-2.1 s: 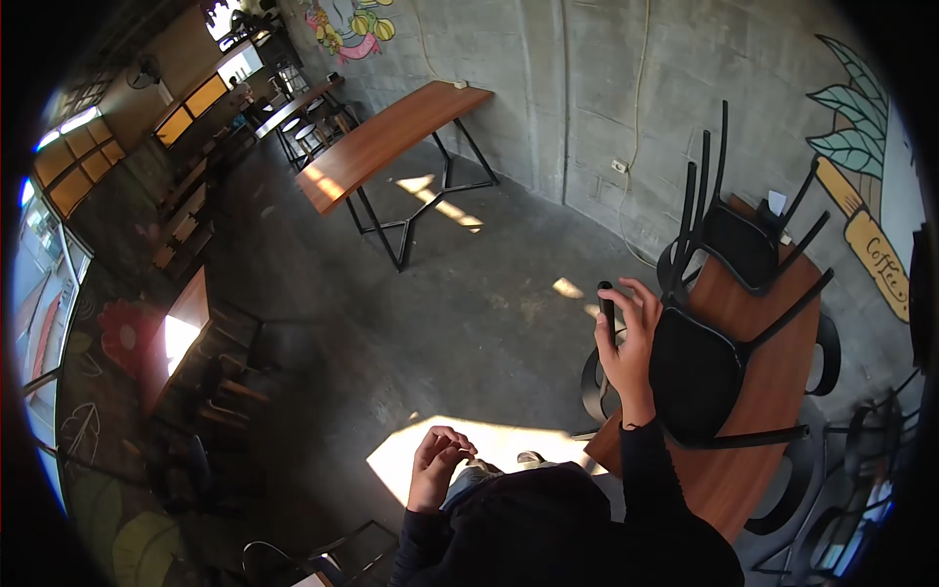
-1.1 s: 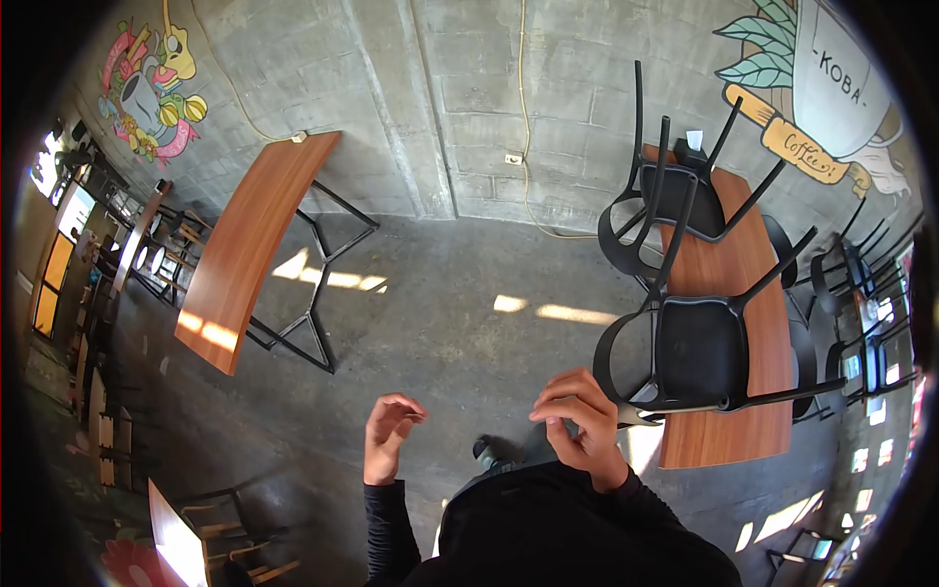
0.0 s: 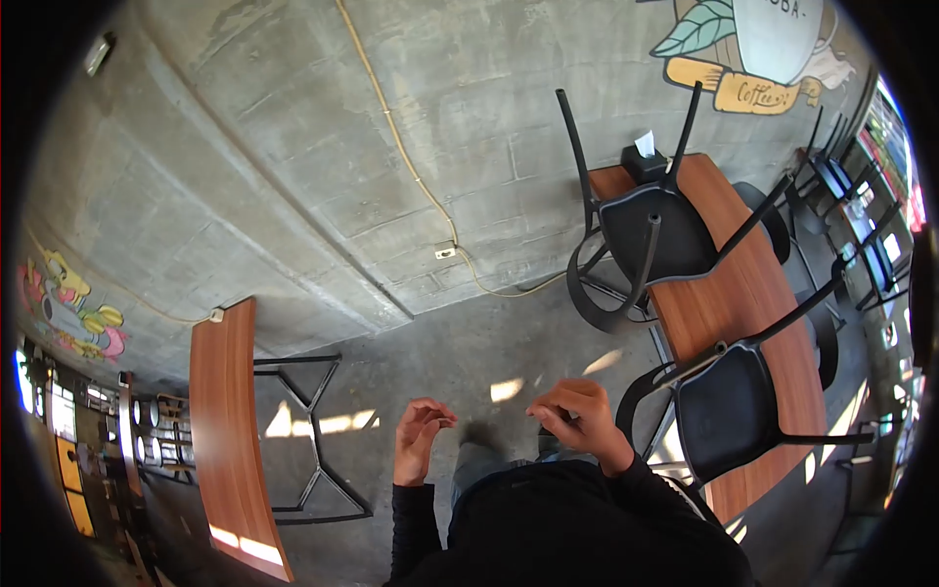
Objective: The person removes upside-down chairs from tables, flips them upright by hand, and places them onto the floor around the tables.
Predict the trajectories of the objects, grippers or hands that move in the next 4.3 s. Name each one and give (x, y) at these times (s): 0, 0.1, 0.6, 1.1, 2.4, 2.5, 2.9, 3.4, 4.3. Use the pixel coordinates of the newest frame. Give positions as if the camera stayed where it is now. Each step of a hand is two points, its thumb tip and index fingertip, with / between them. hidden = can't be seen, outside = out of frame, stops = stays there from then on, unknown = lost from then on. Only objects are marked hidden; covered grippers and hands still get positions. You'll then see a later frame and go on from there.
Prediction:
black plastic chair: (654, 235) (654, 235) (654, 235) (654, 235) (609, 281) (604, 290) (551, 348) (513, 393) (495, 415)
left hand: (438, 423)/(437, 408) (441, 391)/(442, 378) (492, 275)/(499, 273) (662, 259)/(678, 237) (564, 238)/(532, 252) (563, 251)/(531, 262) (543, 304)/(514, 318) (380, 319)/(368, 336) (399, 282)/(394, 290)
right hand: (532, 414)/(535, 410) (532, 390)/(534, 390) (489, 339)/(491, 341) (572, 427)/(564, 431) (446, 460)/(441, 460) (439, 466)/(435, 464) (475, 501)/(479, 502) (485, 537)/(481, 521) (458, 558)/(456, 532)

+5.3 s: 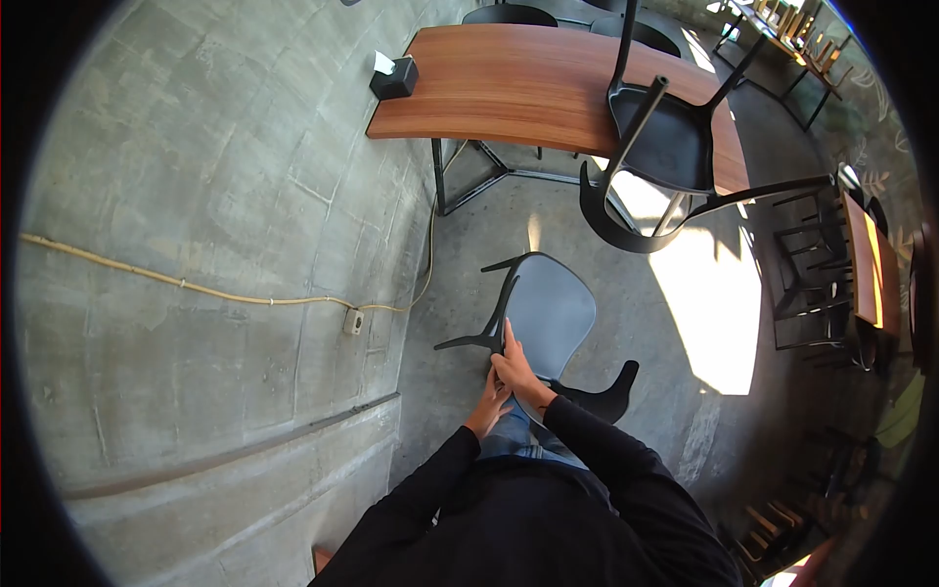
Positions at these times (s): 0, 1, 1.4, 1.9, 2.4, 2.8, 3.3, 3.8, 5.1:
black plastic chair: (543, 317) (498, 281) (501, 248) (488, 199) (477, 189) (476, 187) (474, 184) (482, 182) (482, 182)
left hand: (511, 379)/(497, 362) (434, 314)/(434, 303) (431, 289)/(429, 277) (421, 238)/(419, 228) (423, 212)/(421, 204) (422, 211)/(420, 202) (423, 205)/(421, 198) (443, 144)/(453, 164) (779, 98)/(791, 167)
right hand: (496, 354)/(509, 317) (556, 325)/(546, 333) (555, 304)/(542, 307) (531, 240)/(528, 236) (522, 202)/(521, 202) (520, 195)/(519, 198) (520, 187)/(519, 192) (515, 229)/(507, 238) (615, 138)/(620, 130)

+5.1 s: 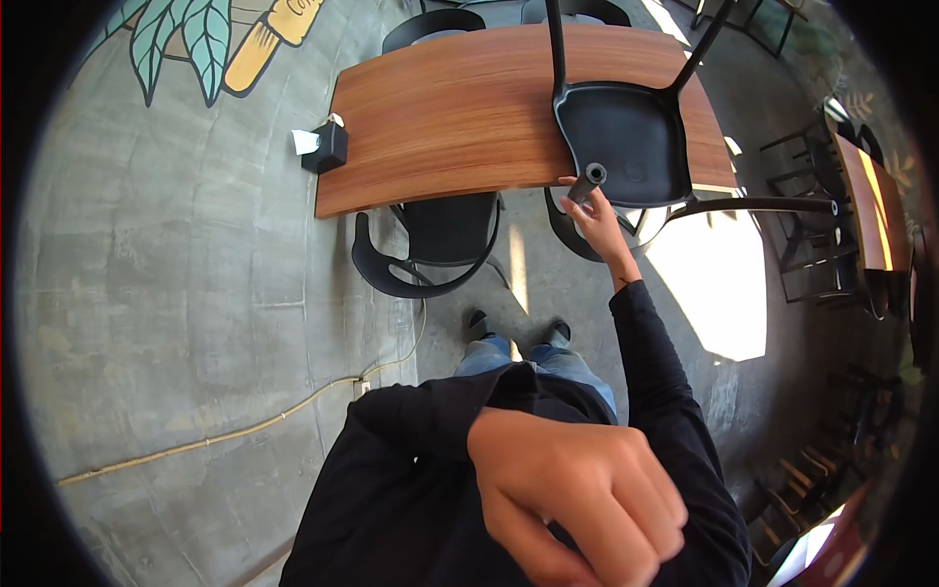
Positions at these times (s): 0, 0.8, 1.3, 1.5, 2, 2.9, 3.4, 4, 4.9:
black plastic chair: (624, 144) (639, 175) (625, 144) (618, 148) (616, 195) (667, 364) (683, 399) (665, 386) (601, 313)
left hand: outside outside outside (418, 545)/(415, 563) (472, 310)/(487, 299) (533, 343)/(543, 346) (635, 418)/(639, 411) (638, 441)/(642, 427) (491, 356)/(472, 350)
right hand: (560, 200)/(567, 182) (560, 204)/(563, 197) (562, 200)/(566, 196) (563, 201)/(569, 207) (564, 262)/(566, 275) (711, 468)/(692, 482) (707, 478)/(703, 479) (659, 421)/(651, 416) (647, 362)/(646, 348)

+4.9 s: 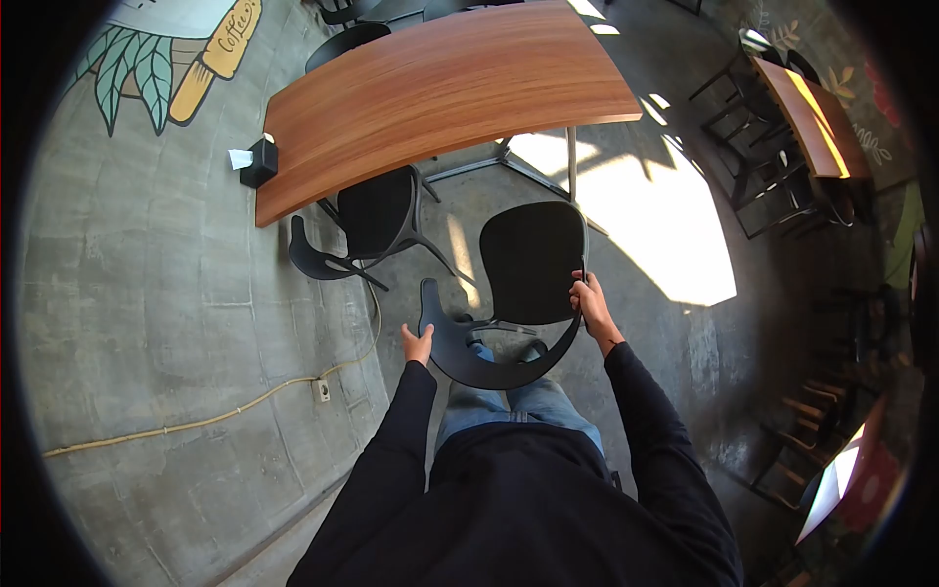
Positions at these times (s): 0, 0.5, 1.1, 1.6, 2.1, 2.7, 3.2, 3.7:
black plastic chair: (531, 264) (508, 264) (505, 250) (505, 191) (517, 176) stops
left hand: (428, 326)/(411, 324) (462, 337)/(456, 326) (462, 321)/(461, 310) (462, 244)/(458, 239) (475, 202)/(465, 196) (474, 210)/(457, 200) (482, 302)/(489, 293) (561, 259)/(569, 253)
right hand: (574, 287)/(572, 275) (589, 294)/(591, 285) (587, 298)/(588, 294) (585, 229)/(584, 228) (585, 180)/(583, 180) (584, 191)/(578, 193) (541, 255)/(530, 255) (642, 239)/(629, 229)

